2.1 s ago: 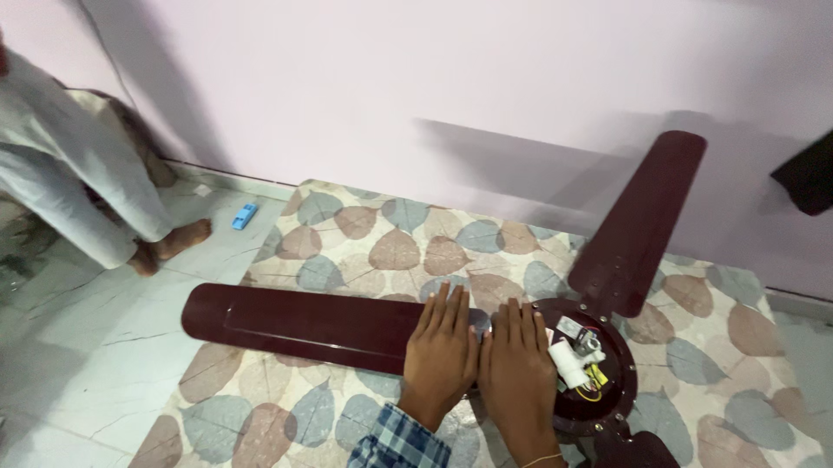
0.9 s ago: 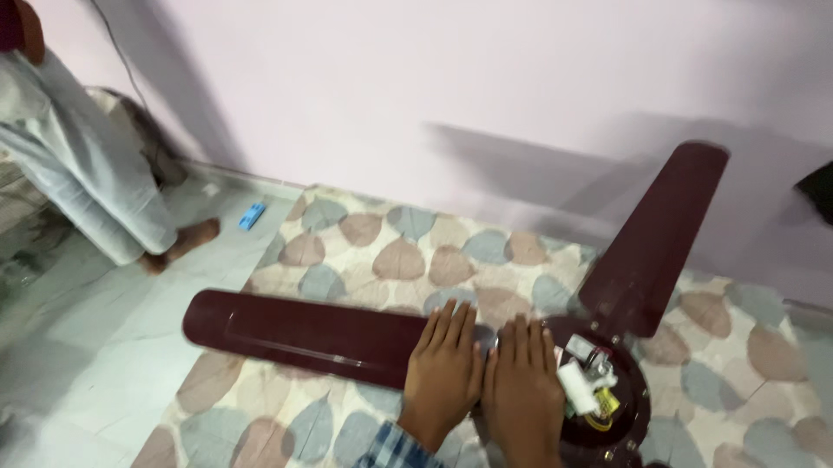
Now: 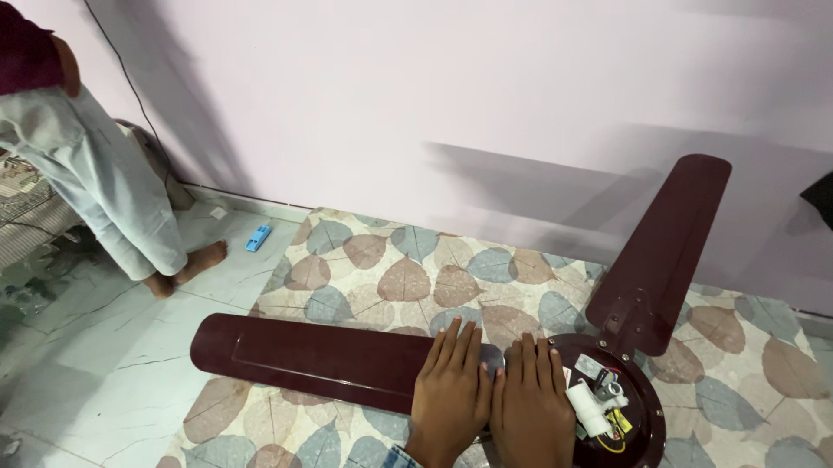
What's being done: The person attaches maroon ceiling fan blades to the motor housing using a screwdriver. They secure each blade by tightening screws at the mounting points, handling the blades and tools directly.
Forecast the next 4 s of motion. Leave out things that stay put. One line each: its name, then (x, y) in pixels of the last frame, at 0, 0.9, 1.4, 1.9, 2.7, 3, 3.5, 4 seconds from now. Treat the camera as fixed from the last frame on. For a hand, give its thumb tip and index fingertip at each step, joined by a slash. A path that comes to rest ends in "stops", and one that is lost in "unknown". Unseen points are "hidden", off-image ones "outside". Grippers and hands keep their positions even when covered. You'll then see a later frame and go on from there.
maroon three-blade ceiling fan: (597, 403) (597, 403) (586, 411) (595, 415) (601, 417) (589, 414) (579, 424) (579, 421)
left hand: (487, 366)/(474, 331) (471, 359)/(480, 341) (412, 373)/(440, 366) (448, 387)/(468, 386) (506, 456)/(497, 426) (479, 406)/(481, 386) (484, 380)/(487, 357) (484, 377)/(489, 356)
right hand: (500, 371)/(518, 342) (506, 376)/(516, 343) (507, 455)/(489, 445) outside outside outside/(633, 430) (548, 379)/(551, 365) (558, 379)/(549, 361)

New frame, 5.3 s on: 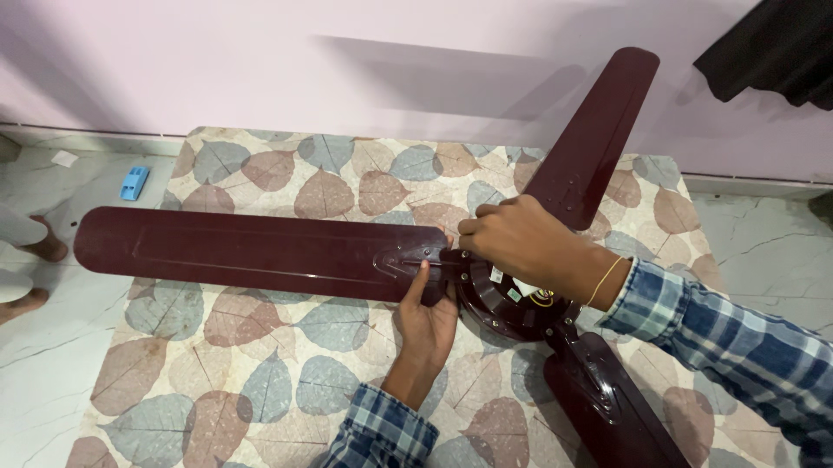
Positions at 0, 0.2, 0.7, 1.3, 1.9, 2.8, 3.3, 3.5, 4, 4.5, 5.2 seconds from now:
right hand: (483, 245)/(474, 244) (490, 249)/(475, 238) (465, 243)/(460, 220) (477, 240)/(474, 231) (474, 228)/(478, 220) (469, 234)/(475, 225) (469, 237)/(471, 227) (467, 237)/(471, 225) (485, 237)/(466, 228) (483, 238)/(471, 223) (472, 245)/(465, 231)

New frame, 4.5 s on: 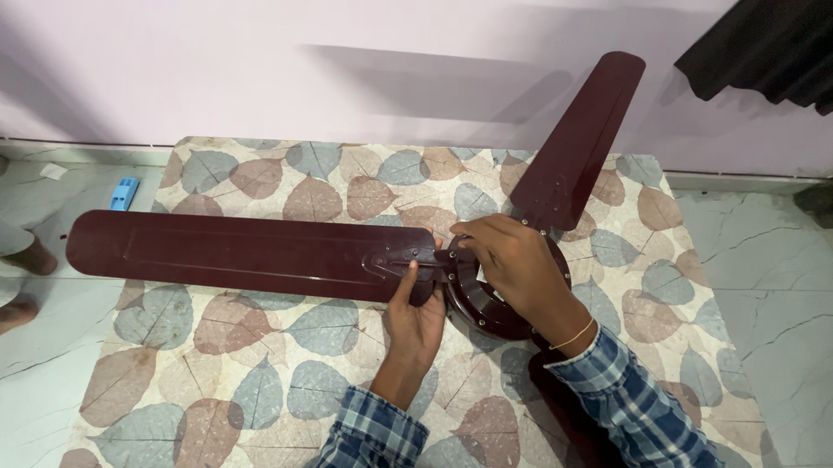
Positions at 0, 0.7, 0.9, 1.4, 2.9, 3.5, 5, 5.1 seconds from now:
small metal screw: hidden (453, 252) (451, 251) (451, 252) hidden hidden (451, 333) (443, 345)
left hand: (414, 263)/(417, 242) (413, 265)/(418, 243) (414, 263)/(418, 243) (416, 262)/(423, 242) (416, 264)/(420, 243) (416, 263)/(418, 240) (390, 258)/(414, 248) (390, 256)/(414, 246)
right hand: (469, 242)/(457, 227) (458, 248)/(452, 234) (455, 249)/(446, 235) (448, 247)/(445, 235) (464, 241)/(452, 228) (496, 364)/(474, 340) (460, 342)/(462, 326) (445, 356)/(450, 343)

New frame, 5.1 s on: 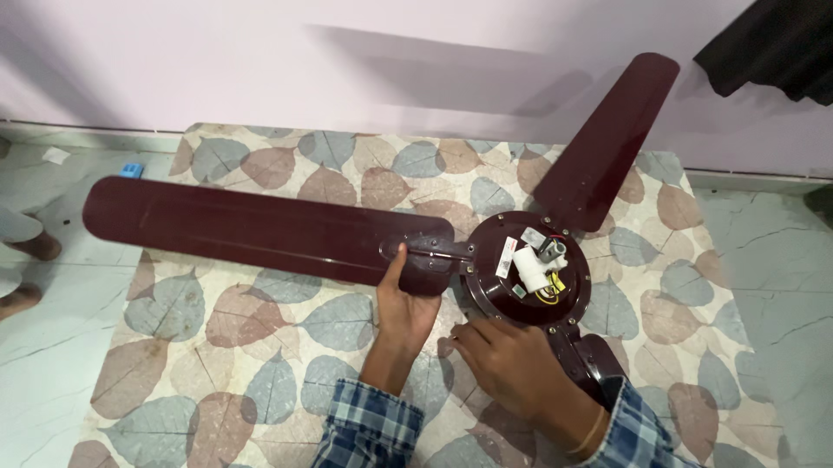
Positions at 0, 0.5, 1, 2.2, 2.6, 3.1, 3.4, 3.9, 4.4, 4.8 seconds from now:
right hand: (454, 348)/(459, 335) (464, 360)/(444, 338) (489, 374)/(483, 351) (503, 265)/(489, 247) (508, 270)/(485, 245) (498, 274)/(495, 256) (489, 270)/(498, 267) (508, 277)/(516, 269) (492, 273)/(486, 258) (493, 269)/(483, 258)

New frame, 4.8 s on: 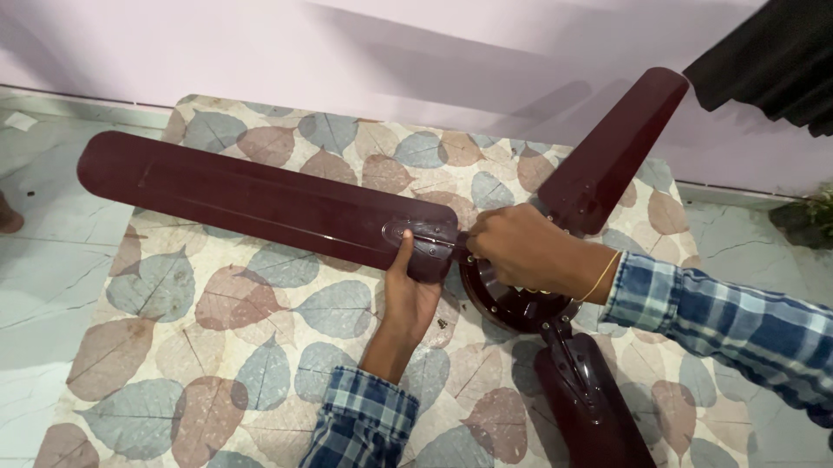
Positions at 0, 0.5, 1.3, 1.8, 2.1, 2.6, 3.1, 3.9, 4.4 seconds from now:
right hand: (495, 263)/(486, 252) (502, 256)/(501, 246) (516, 259)/(488, 233) (477, 249)/(486, 255) (480, 237)/(502, 251) (509, 254)/(492, 257) (518, 249)/(479, 231) (498, 261)/(486, 241) (506, 234)/(478, 238)

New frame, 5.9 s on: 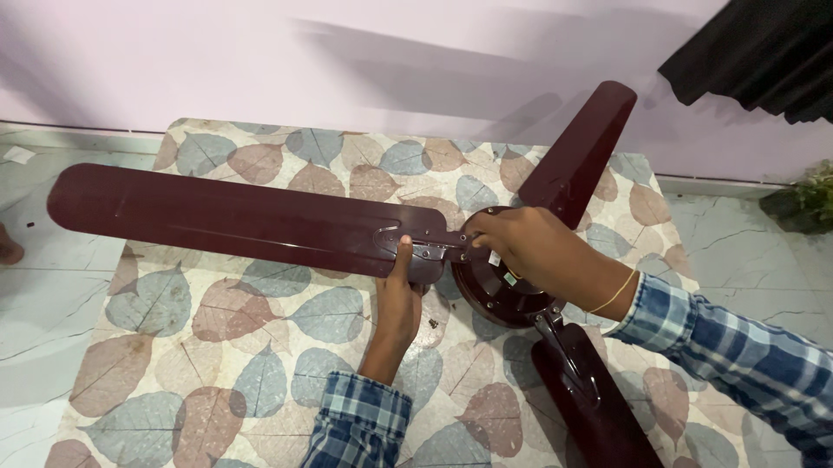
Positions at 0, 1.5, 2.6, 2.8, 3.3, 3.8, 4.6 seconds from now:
left hand: (405, 242)/(408, 232) (408, 240)/(419, 238) (418, 246)/(426, 248) (417, 244)/(427, 247) (413, 239)/(424, 241) stops
right hand: (475, 242)/(465, 229) (466, 245)/(459, 211) (475, 253)/(466, 240) (484, 246)/(483, 231) (475, 250)/(474, 229) (481, 251)/(478, 228) (486, 245)/(490, 234)

